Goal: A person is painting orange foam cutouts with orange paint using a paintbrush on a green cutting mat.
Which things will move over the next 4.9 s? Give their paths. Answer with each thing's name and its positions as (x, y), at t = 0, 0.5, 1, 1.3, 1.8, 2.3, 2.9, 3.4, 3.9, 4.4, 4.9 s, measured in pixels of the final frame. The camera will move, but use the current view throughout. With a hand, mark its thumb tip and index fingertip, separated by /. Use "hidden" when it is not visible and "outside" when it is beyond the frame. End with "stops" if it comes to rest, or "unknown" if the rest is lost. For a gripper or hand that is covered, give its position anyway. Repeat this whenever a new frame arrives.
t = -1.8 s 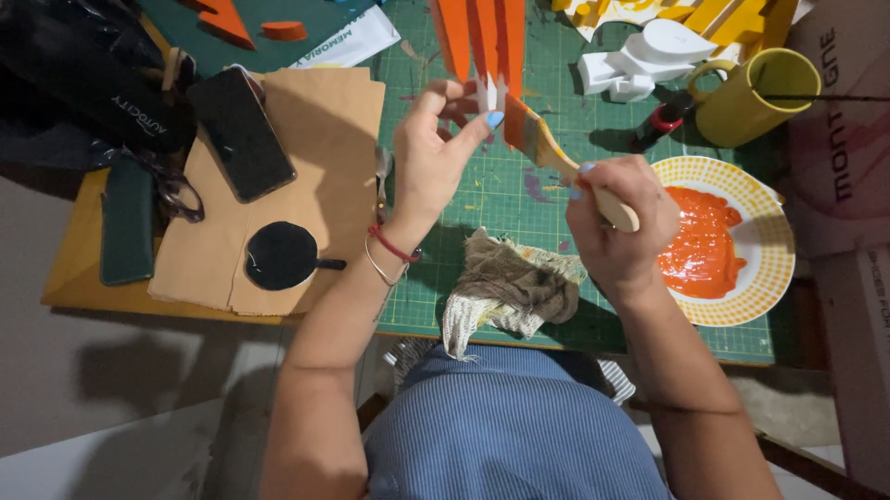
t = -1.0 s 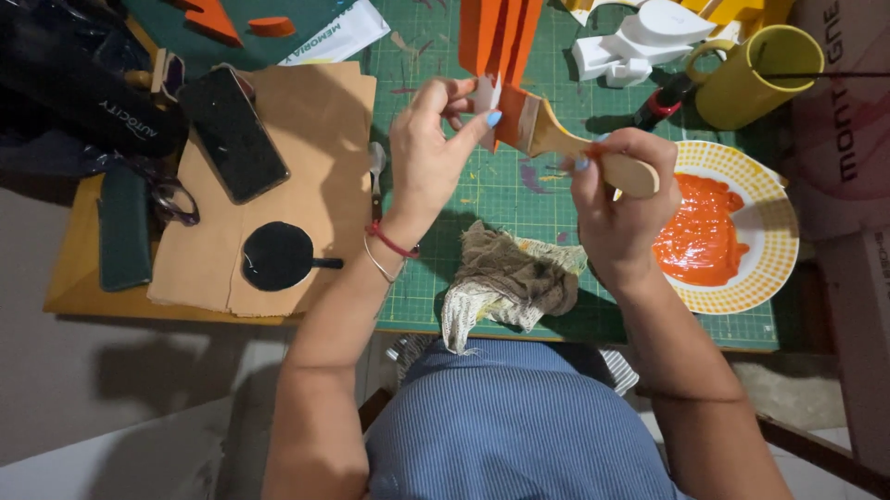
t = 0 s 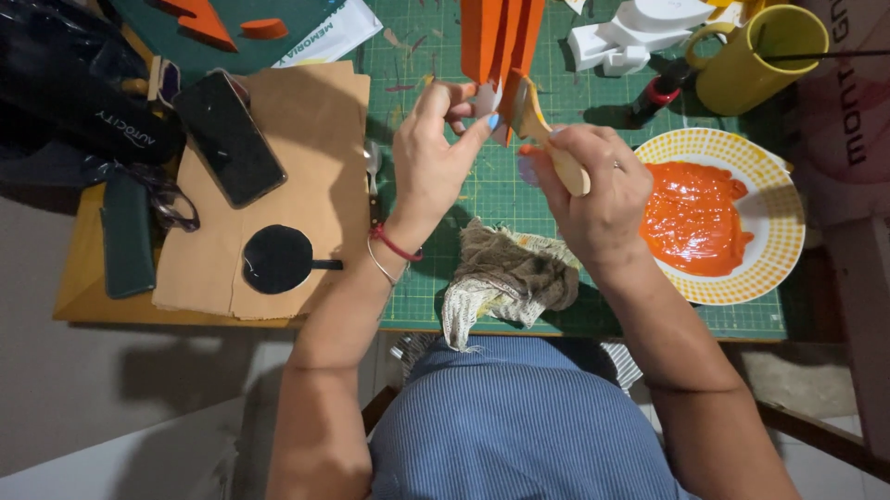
orange three-pronged foam cutout: (502, 37) (492, 36) (465, 32) (455, 36) (455, 39) (455, 39) (424, 36) (420, 35) (416, 33) (405, 24) (436, 16)
wooden-handled paintbrush: (545, 136) (537, 144) (511, 160) (500, 168) (497, 169) (496, 163) (520, 170) (513, 173) (532, 172) (609, 130) (639, 120)
left hand: (492, 118)/(470, 105) (484, 115)/(468, 101) (472, 100)/(448, 85) (466, 96)/(441, 79) (468, 97)/(447, 80) (471, 98)/(452, 82) (442, 80)/(426, 66) (440, 76)/(425, 66) (436, 78)/(427, 67) (429, 75)/(429, 67) (461, 94)/(457, 72)
right hand: (528, 149)/(558, 137) (518, 155)/(548, 144) (499, 171)/(523, 158) (490, 180)/(510, 171) (487, 182)/(508, 168) (488, 169)/(503, 164) (521, 172)/(530, 169) (513, 180)/(517, 181) (540, 179)/(549, 180) (644, 130)/(639, 115) (681, 135)/(678, 122)

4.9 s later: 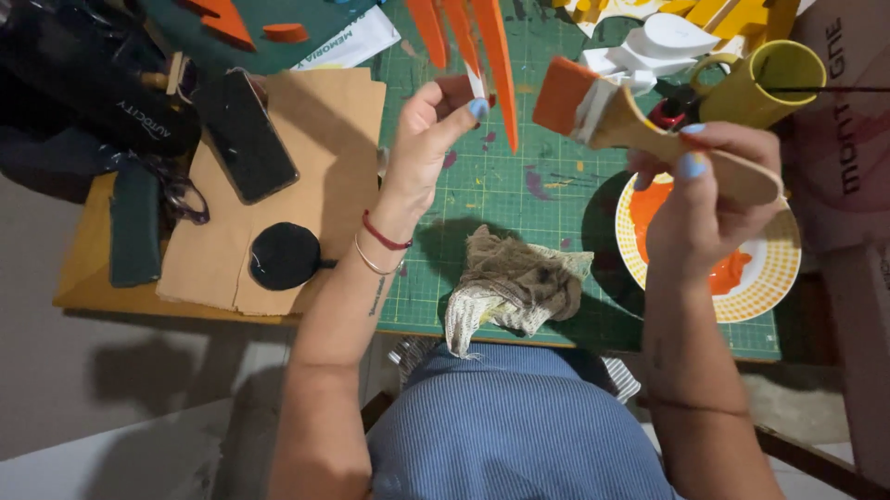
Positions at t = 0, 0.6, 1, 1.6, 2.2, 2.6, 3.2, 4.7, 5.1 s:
orange three-pronged foam cutout: (462, 31) (463, 29) (506, 37) (455, 23) (481, 25) (490, 22) (505, 21) (480, 6) (450, 11)
wooden-handled paintbrush: (654, 139) (651, 125) (658, 113) (590, 153) (589, 152) (579, 151) (584, 141) (580, 150) (575, 160)
left hand: (481, 105)/(478, 85) (499, 120)/(494, 100) (516, 133)/(502, 121) (490, 111)/(479, 89) (502, 117)/(485, 103) (509, 120)/(489, 105) (499, 121)/(478, 97) (477, 104)/(478, 81) (466, 99)/(471, 85)
right hand: (693, 154)/(690, 142) (684, 158)/(709, 143) (675, 155)/(716, 150) (612, 157)/(624, 167) (616, 181)/(599, 165) (594, 172)/(578, 159) (602, 152)/(584, 139) (600, 164)/(583, 152) (587, 179)/(571, 168)

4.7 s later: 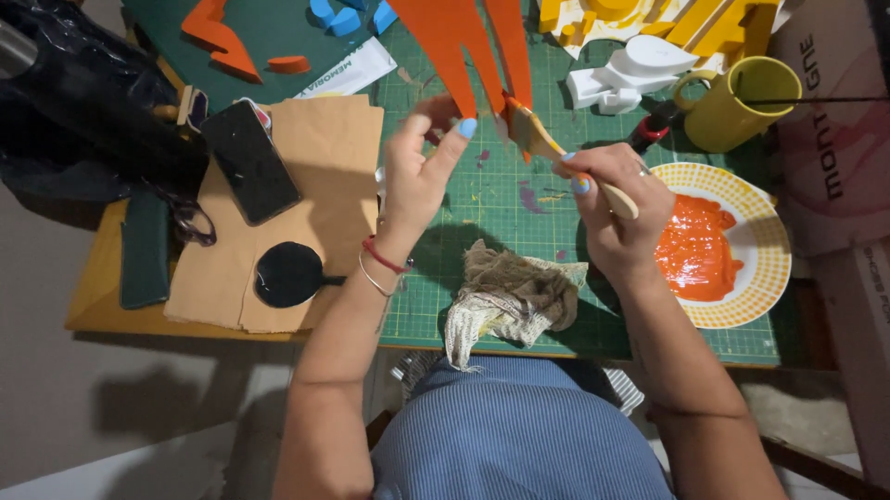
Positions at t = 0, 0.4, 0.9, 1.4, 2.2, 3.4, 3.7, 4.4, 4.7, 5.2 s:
orange three-pronged foam cutout: (466, 35) (439, 41) (409, 42) (414, 42) (466, 50) (475, 63) (464, 61) (449, 68) (455, 70) (462, 72)
wooden-handled paintbrush: (565, 162) (559, 172) (574, 199) (555, 192) (582, 155) (506, 192) (516, 189) (574, 179) (527, 205) (510, 185)
left hand: (466, 123)/(467, 102) (457, 119)/(461, 106) (448, 121)/(450, 98) (456, 119)/(458, 97) (463, 117)/(460, 119) (478, 129)/(460, 145) (469, 130)/(453, 142) (446, 115)/(428, 137) (452, 118)/(436, 136) (461, 126)/(443, 143)
right hand: (583, 176)/(567, 164) (571, 189)/(556, 180) (594, 224)/(573, 213) (558, 211)/(545, 202) (618, 152)/(597, 150) (506, 205)/(499, 197) (515, 195)/(504, 185) (581, 197)/(575, 194) (528, 223)/(531, 221) (507, 201)/(515, 202)

